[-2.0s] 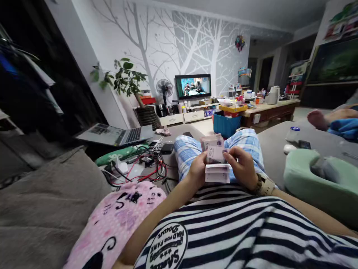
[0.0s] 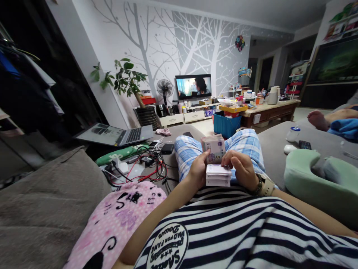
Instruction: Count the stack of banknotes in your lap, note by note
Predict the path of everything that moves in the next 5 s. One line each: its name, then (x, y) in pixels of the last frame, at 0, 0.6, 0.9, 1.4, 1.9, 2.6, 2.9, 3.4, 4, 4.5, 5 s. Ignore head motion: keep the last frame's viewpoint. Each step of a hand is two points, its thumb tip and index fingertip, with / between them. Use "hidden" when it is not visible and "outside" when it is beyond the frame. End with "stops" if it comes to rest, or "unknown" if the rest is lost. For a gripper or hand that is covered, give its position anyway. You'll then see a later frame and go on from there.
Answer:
right hand: (231, 157)/(225, 168) (224, 150)/(230, 160) (224, 153)/(230, 161) (224, 156)/(223, 158) (227, 154)/(225, 160) (226, 155)/(226, 162) (226, 155)/(225, 162) (226, 156)/(225, 162) (229, 156)/(225, 167) (226, 148)/(231, 158) (225, 153)/(228, 161)

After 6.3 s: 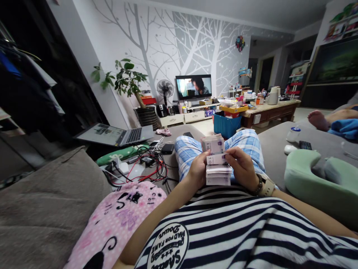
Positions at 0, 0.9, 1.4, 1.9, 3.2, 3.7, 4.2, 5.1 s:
right hand: (226, 156)/(224, 157) (227, 161)/(224, 170) (225, 151)/(231, 160) (226, 154)/(229, 161) (227, 156)/(225, 163) (224, 151)/(232, 162) (225, 154)/(232, 163) (224, 157)/(226, 161)

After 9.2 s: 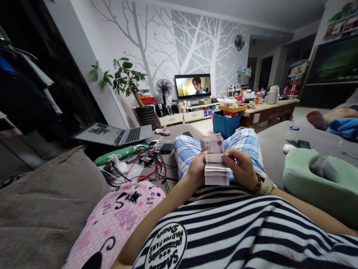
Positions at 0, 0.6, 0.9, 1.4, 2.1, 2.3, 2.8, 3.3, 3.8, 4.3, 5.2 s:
right hand: (224, 157)/(225, 163) (223, 159)/(223, 162) (224, 159)/(223, 165) (223, 161)/(223, 165) (224, 162)/(223, 167) (223, 162)/(223, 167) (224, 152)/(231, 161) (221, 148)/(229, 156) (222, 148)/(227, 155) (224, 148)/(228, 156) (225, 154)/(222, 157)

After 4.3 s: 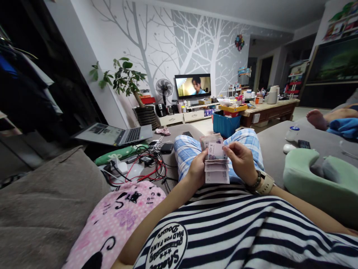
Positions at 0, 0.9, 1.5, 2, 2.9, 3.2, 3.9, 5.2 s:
right hand: (224, 148)/(228, 155) (225, 154)/(222, 156) stops

